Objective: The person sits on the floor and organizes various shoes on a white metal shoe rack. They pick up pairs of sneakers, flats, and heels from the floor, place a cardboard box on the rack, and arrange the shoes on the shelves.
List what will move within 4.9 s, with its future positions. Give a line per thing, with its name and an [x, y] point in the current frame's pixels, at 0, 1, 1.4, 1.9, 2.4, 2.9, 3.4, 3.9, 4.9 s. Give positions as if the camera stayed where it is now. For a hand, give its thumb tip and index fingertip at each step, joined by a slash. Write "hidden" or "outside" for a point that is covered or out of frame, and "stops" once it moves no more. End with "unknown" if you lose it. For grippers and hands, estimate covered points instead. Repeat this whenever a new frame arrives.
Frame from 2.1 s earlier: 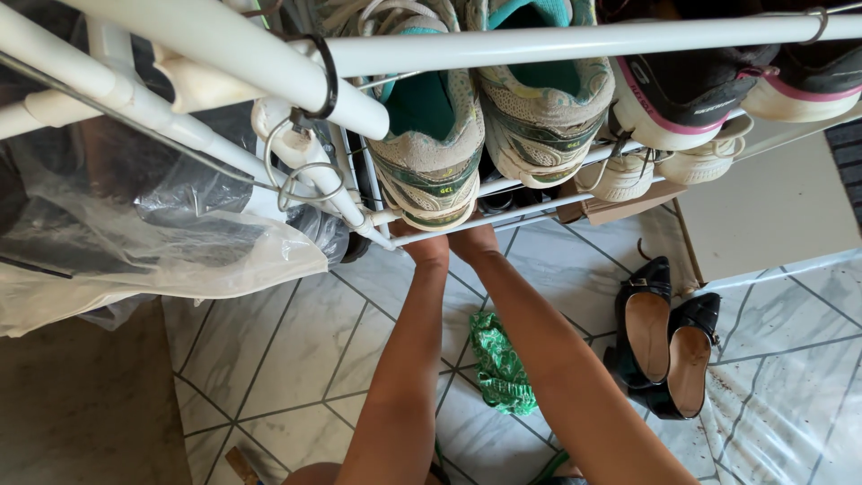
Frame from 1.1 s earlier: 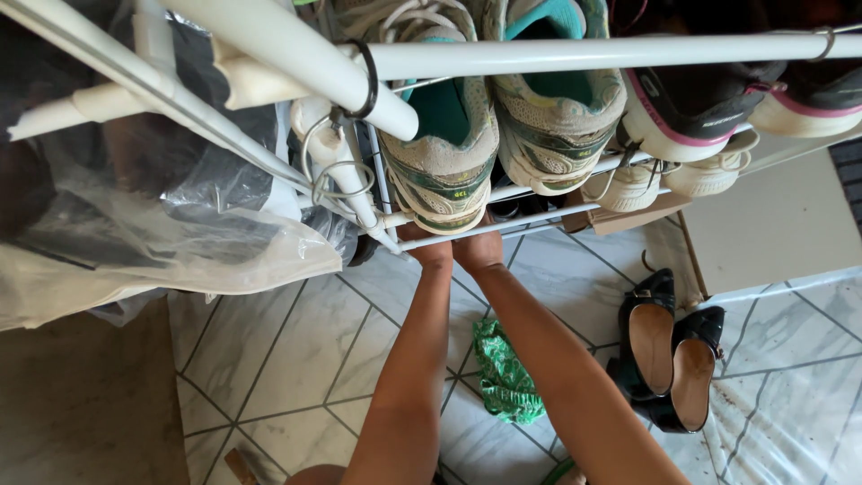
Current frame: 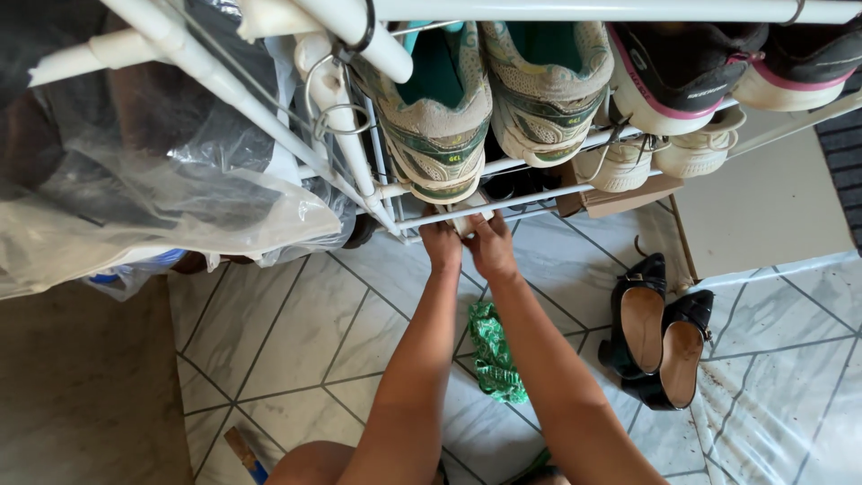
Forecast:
black pointed high-heel shoe: [637, 318] [637, 318] [637, 318] [637, 318] [658, 299] [594, 310] [523, 253] [503, 261] [511, 347]
black pointed high-heel shoe: [681, 352] [681, 352] [681, 352] [681, 352] [690, 338] [671, 361] [586, 245] [546, 216] [549, 273]
small beige shoe: [465, 216] [452, 213] [447, 213] [470, 164] stops
left hand: [443, 209]/[439, 196] [449, 205]/[442, 197] [465, 209]/[440, 195] [548, 239]/[528, 224] [624, 333]/[616, 321] [569, 342]/[568, 348] [518, 284]/[514, 283] [550, 286]/[524, 288] [561, 316]/[532, 286]
right hand: [474, 212]/[475, 194] [451, 222]/[461, 198] [488, 252]/[495, 235] [578, 279]/[588, 261] [683, 349]/[691, 363] [720, 420]/[690, 371] [610, 267]/[612, 262] [577, 242]/[574, 229] [647, 205]/[687, 168]

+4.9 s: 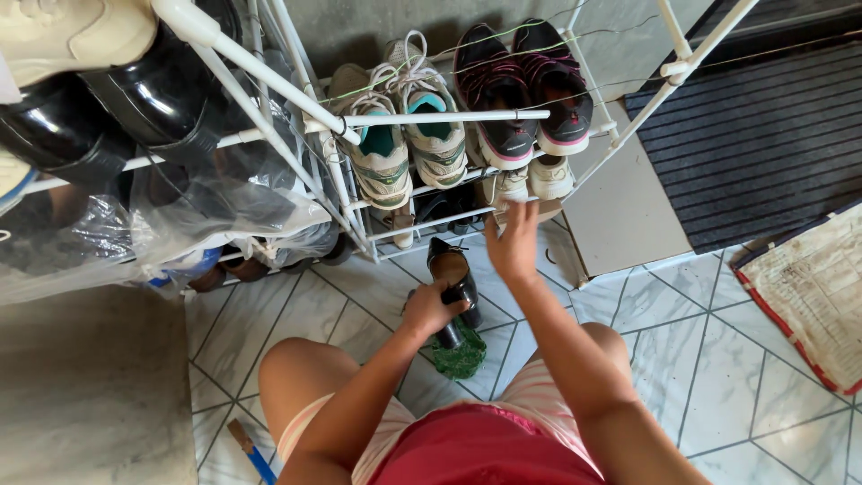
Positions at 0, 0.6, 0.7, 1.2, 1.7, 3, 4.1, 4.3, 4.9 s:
black pointed high-heel shoe: [434, 317] [421, 313] [417, 310] [411, 304] [390, 293] [390, 295] [405, 285] [405, 280] [408, 239]
black pointed high-heel shoe: [453, 276] [452, 277] [451, 277] [453, 281] hidden [428, 281] [445, 281] [447, 279] [460, 257]
white sneaker with teal lining: [373, 140] [375, 145] [376, 145] [397, 185] [474, 289] [394, 194] [382, 208] stops
white sneaker with teal lining: [428, 119] [430, 111] [429, 109] [451, 145] [508, 241] [431, 173] [426, 177] [424, 175] [420, 188]
left hand: [467, 304]/[449, 293] [466, 306]/[447, 292] [466, 307]/[446, 290] [467, 312]/[450, 288] [443, 312]/[433, 285] [438, 317]/[426, 298] [453, 316]/[441, 293] [456, 313]/[443, 292] [464, 305]/[453, 280]
right hand: [489, 225]/[499, 203] [395, 204]/[397, 143] [397, 205]/[398, 149] [443, 236]/[438, 195] [557, 340]/[543, 302] [409, 231]/[414, 205] [430, 215]/[415, 194] [423, 218]/[412, 195] [448, 244]/[451, 208]

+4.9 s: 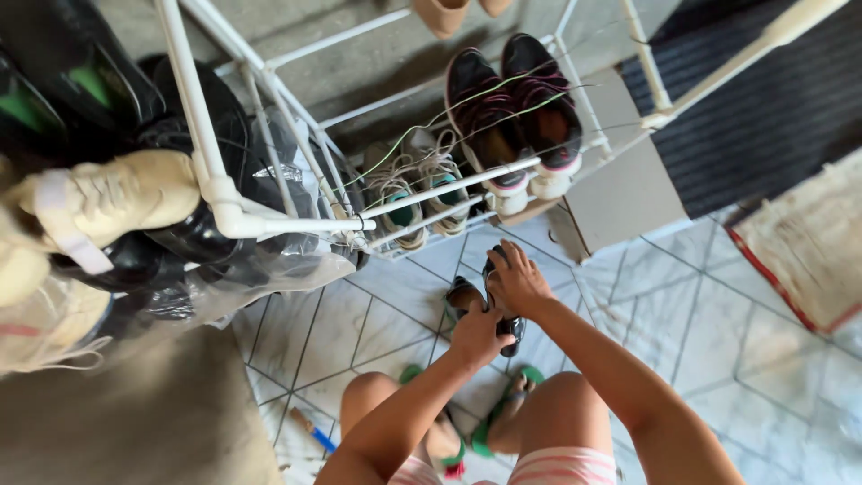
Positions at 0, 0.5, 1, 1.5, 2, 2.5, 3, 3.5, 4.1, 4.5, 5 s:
black pointed high-heel shoe: [463, 299] [433, 245] [410, 156] [377, 116] [312, 22] [309, 11] [310, 21] [307, 28] [321, 50] [328, 62] [327, 64]
black pointed high-heel shoe: [505, 303] [511, 232] [494, 184] [464, 121] [385, 32] [368, 8] [369, 25] [366, 22] [374, 41] [379, 44] [378, 48]
left hand: [513, 342]/[500, 319] [526, 353]/[504, 322] [477, 293]/[456, 222] [435, 224]/[416, 213] [378, 137]/[365, 123] [360, 107]/[357, 96] [357, 115]/[356, 104] [352, 128]/[349, 105] [366, 140]/[367, 121] [370, 153]/[370, 140] [374, 153]/[371, 134]
right hand: [491, 286]/[489, 254] [512, 295]/[524, 273] [530, 272]/[508, 251] [505, 195]/[487, 181] [435, 118]/[432, 101] [409, 83]/[412, 70] [411, 95]/[409, 96] [408, 91]/[403, 91] [415, 113]/[412, 101] [408, 116]/[414, 100] [408, 124]/[423, 98]

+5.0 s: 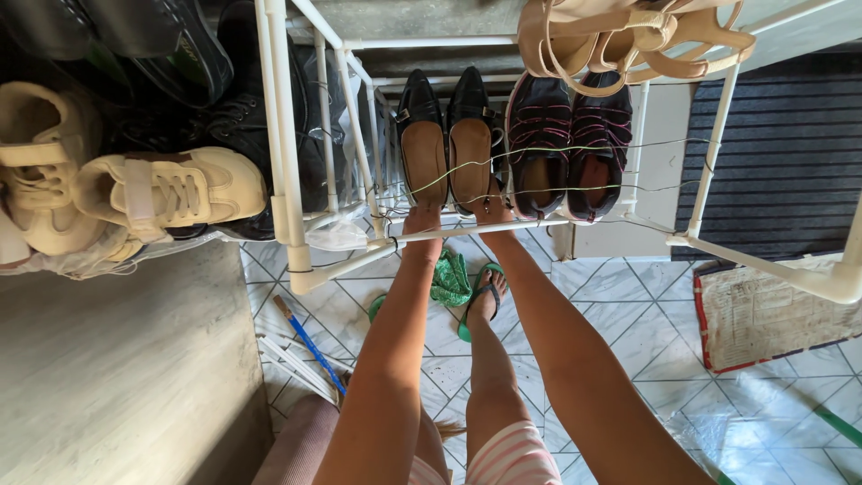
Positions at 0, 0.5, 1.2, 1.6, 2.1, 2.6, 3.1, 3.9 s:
left hand: [433, 221]/[436, 203] [432, 219]/[434, 203] [440, 217]/[434, 208] [436, 218]/[435, 208] [436, 216]/[438, 210] [435, 215]/[437, 205] [439, 217]/[427, 189] [454, 318]/[444, 282]
right hand: [469, 200]/[490, 174] [462, 215]/[463, 199] [477, 216]/[476, 199] [477, 220]/[474, 206] [475, 222]/[471, 202] [472, 219]/[471, 201] [474, 217]/[475, 194] [481, 295]/[495, 262]

